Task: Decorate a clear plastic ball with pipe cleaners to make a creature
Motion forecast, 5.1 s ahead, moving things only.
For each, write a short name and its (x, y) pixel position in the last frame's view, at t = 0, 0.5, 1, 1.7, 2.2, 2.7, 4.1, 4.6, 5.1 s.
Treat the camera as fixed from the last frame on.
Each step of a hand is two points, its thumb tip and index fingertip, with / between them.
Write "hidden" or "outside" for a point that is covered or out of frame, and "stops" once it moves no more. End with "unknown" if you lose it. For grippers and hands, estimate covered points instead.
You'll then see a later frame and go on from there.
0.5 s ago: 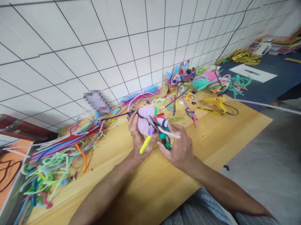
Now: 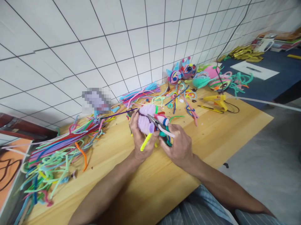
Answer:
lavender pipe cleaner creature: (149, 121) (149, 119) (147, 119) (150, 118) (151, 120) (158, 127) (148, 131) stops
green-handled pliers: (162, 132) (163, 130) (182, 115) (187, 112) stops
pale lavender pipe cleaner piece: (168, 133) (168, 124) (189, 106) (181, 101) hidden hidden hidden hidden hidden
left hand: (156, 133)/(137, 114) (156, 128)/(139, 112) (152, 124)/(139, 111) (150, 120)/(144, 111) (156, 122)/(149, 110) unknown
right hand: (161, 134)/(165, 123) (160, 136)/(164, 126) (174, 123)/(179, 117) (171, 115)/(173, 108) (156, 119)/(155, 111) (161, 121)/(160, 117) (150, 126)/(151, 120) (151, 125)/(152, 121) (151, 128)/(152, 122)

